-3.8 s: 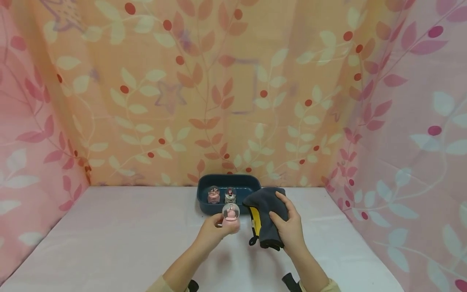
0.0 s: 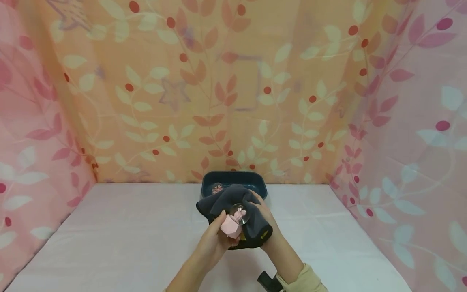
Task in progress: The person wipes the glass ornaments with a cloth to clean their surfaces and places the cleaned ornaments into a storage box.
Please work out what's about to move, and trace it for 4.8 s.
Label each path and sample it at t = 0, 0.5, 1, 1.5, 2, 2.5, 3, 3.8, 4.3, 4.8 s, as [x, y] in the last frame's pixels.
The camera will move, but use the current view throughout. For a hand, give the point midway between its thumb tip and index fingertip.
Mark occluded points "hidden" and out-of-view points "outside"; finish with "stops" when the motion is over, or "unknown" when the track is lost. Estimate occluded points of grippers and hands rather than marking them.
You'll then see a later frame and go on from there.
glass snow globe with pale pink faceted base: [234, 221] [227, 211] [229, 226] [233, 223] [232, 222] [234, 219] [229, 214] [227, 223] [231, 226] [227, 220]
dark gray and yellow cloth: [239, 211] [257, 207] [243, 212] [242, 209] [237, 209] [246, 209] [254, 207] [239, 212] [234, 214] [250, 207]
left hand: [233, 213] [225, 209] [233, 216] [234, 218] [233, 220] [234, 219] [224, 213] [229, 220] [228, 224] [222, 215]
right hand: [248, 195] [263, 197] [243, 216] [249, 201] [247, 198] [257, 197] [259, 204] [245, 207] [244, 203] [257, 203]

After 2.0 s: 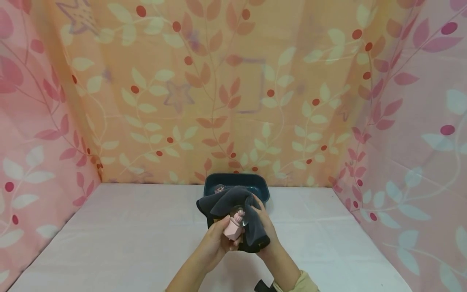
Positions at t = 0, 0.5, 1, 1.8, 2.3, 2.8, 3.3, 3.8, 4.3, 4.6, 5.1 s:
glass snow globe with pale pink faceted base: [235, 223] [237, 220] [232, 215] [230, 224] [234, 227] [229, 222] [229, 220] [228, 220] [231, 221] [230, 220] [222, 212]
dark gray and yellow cloth: [239, 210] [249, 211] [257, 208] [241, 213] [236, 216] [253, 208] [245, 212] [242, 212] [235, 207] [233, 207] [251, 204]
left hand: [236, 221] [236, 221] [227, 214] [232, 222] [231, 226] [225, 216] [232, 219] [232, 220] [227, 222] [226, 221] [219, 210]
right hand: [250, 200] [260, 199] [261, 206] [247, 208] [246, 204] [260, 204] [249, 211] [247, 209] [248, 199] [247, 199] [256, 201]

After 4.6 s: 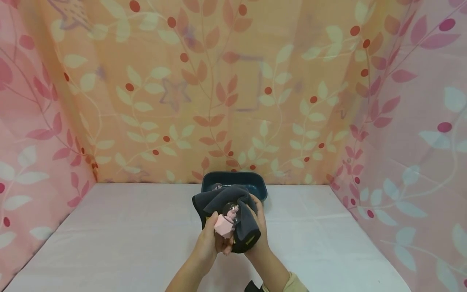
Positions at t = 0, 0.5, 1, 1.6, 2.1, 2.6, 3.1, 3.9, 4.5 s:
glass snow globe with pale pink faceted base: [228, 220] [220, 212] [224, 225] [232, 227] [233, 223] [238, 222] [231, 223] [233, 226] [227, 221]
dark gray and yellow cloth: [231, 207] [249, 204] [233, 212] [233, 208] [235, 209] [250, 204] [244, 213] [232, 217] [240, 208]
left hand: [224, 221] [216, 209] [229, 211] [231, 221] [236, 224] [236, 221] [232, 219] [231, 224] [225, 215]
right hand: [245, 199] [254, 200] [232, 219] [246, 200] [248, 199] [264, 197] [249, 210] [240, 202] [247, 202]

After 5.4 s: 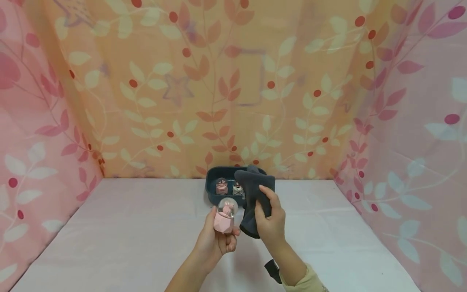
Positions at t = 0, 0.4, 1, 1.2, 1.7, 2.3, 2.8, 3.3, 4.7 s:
glass snow globe with pale pink faceted base: [225, 215] [229, 222] [236, 218] [236, 220] [236, 221] [231, 224] [227, 215] [222, 214] [223, 205]
dark gray and yellow cloth: [255, 198] [237, 203] [240, 201] [239, 202] [240, 204] [244, 208] [240, 206] [239, 211] [246, 201]
left hand: [223, 213] [230, 216] [234, 217] [235, 216] [238, 216] [231, 219] [225, 207] [217, 206] [218, 203]
right hand: [257, 196] [234, 215] [251, 195] [251, 196] [251, 196] [253, 195] [239, 207] [240, 214] [251, 192]

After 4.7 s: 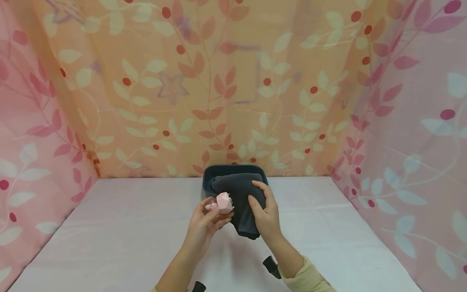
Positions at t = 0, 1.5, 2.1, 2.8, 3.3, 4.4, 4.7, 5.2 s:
glass snow globe with pale pink faceted base: [220, 204] [223, 208] [222, 222] [227, 216] [221, 218] [224, 217] [225, 216] [229, 222]
dark gray and yellow cloth: [243, 200] [245, 192] [231, 200] [245, 194] [230, 203] [248, 195] [236, 199] [236, 202]
left hand: [215, 202] [220, 210] [222, 216] [222, 213] [220, 212] [224, 213] [220, 218] [225, 226]
right hand: [248, 190] [258, 182] [232, 194] [260, 182] [233, 199] [263, 185] [246, 194] [246, 191]

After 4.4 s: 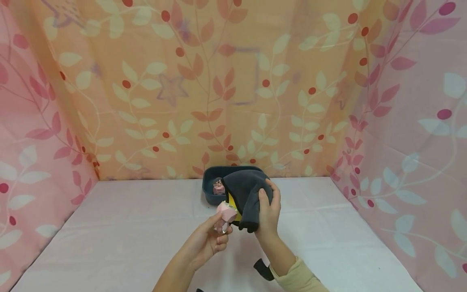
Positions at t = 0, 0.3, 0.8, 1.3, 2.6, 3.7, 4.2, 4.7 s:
glass snow globe with pale pink faceted base: [224, 217] [225, 217] [229, 222] [233, 229] [237, 220] [234, 182] [247, 177] [251, 184]
dark gray and yellow cloth: [247, 195] [236, 200] [236, 203] [231, 207] [243, 203] [262, 225] [252, 233] [263, 234]
left hand: [224, 213] [220, 218] [225, 227] [238, 230] [241, 222] [234, 181] [247, 174] [251, 183]
right hand: [262, 185] [245, 195] [246, 191] [238, 189] [255, 186] [266, 207] [257, 214] [271, 220]

